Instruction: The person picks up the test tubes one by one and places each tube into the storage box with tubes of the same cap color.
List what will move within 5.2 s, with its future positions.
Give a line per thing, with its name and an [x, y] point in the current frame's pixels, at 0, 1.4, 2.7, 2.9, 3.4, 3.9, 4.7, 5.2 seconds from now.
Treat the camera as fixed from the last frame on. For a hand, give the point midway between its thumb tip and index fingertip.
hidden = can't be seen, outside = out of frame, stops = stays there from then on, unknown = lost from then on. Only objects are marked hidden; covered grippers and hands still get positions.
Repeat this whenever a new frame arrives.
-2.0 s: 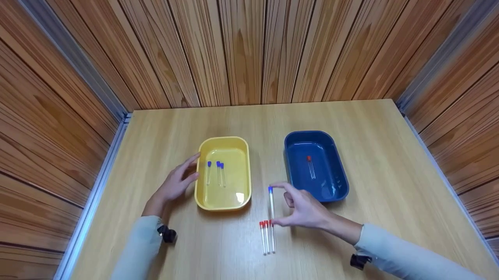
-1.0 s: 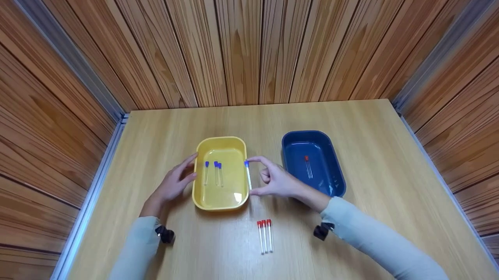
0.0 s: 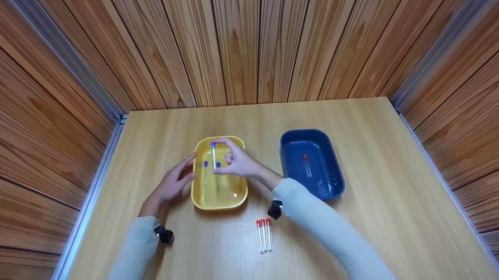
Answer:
test tube with blue cap: [214, 156] [206, 168] [207, 172] stops
right hand: [217, 157] [209, 168] [209, 172] [211, 172] [211, 171] [208, 163] [212, 159] [224, 158]

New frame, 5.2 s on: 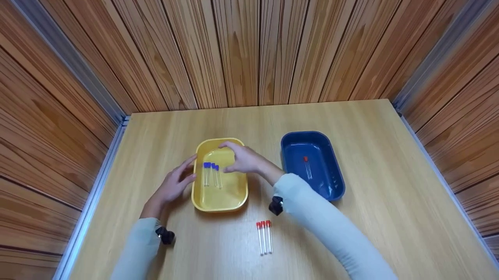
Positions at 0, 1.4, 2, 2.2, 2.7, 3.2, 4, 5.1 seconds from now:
right hand: [224, 160] [262, 154] [280, 148] [285, 148] [296, 154] [316, 154] [331, 148] [338, 156]

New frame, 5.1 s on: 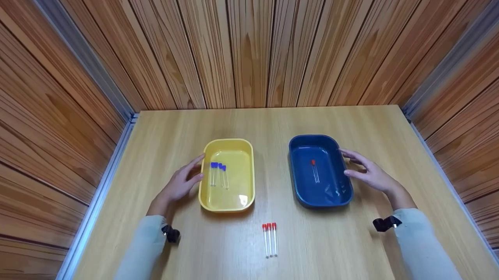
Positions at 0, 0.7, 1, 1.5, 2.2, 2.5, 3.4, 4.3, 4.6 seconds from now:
left hand: [208, 164] [208, 164] [208, 164] [208, 164] [209, 162] [214, 161] [246, 183] [271, 214] [272, 226]

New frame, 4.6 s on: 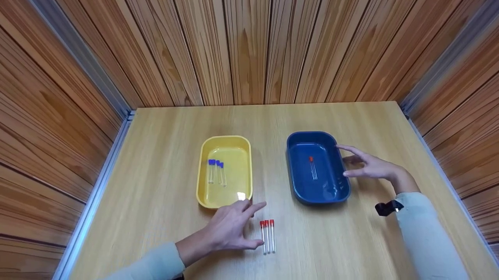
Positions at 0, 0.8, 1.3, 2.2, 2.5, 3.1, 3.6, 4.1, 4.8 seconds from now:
test tube with red cap: [263, 236] [263, 236] [263, 236] [264, 237] [265, 235] [275, 223] [285, 196] [295, 178] [312, 161]
left hand: [270, 223] [267, 237] [268, 237] [269, 238] [271, 236] [279, 224] [289, 196] [299, 178] [315, 160]

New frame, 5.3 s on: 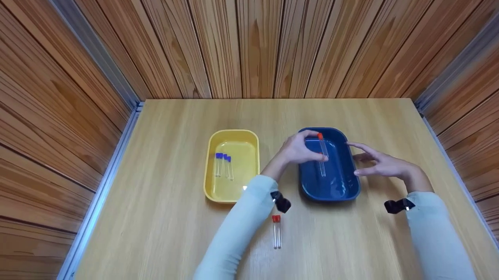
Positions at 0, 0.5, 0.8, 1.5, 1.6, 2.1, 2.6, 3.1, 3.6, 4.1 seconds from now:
test tube with red cap: [324, 145] [329, 141] [330, 141] [334, 151] [334, 152] [335, 158] [336, 159] [334, 162] stops
left hand: [327, 145] [331, 140] [332, 141] [338, 151] [337, 152] [339, 157] stops

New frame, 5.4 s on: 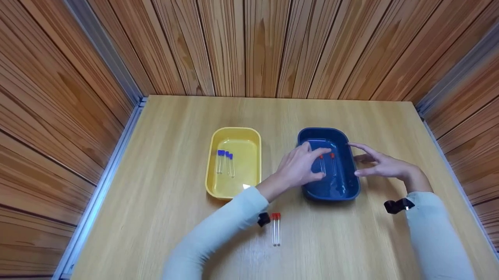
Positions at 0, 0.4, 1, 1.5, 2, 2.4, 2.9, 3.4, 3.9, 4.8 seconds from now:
test tube with red cap: [274, 229] [274, 229] [274, 229] [274, 229] [274, 229] [274, 229] [274, 229] [275, 230] [281, 216] [294, 176]
left hand: [333, 162] [321, 171] [302, 192] [294, 213] [283, 224] [281, 230] [279, 232] [280, 231] [286, 216] [298, 177]

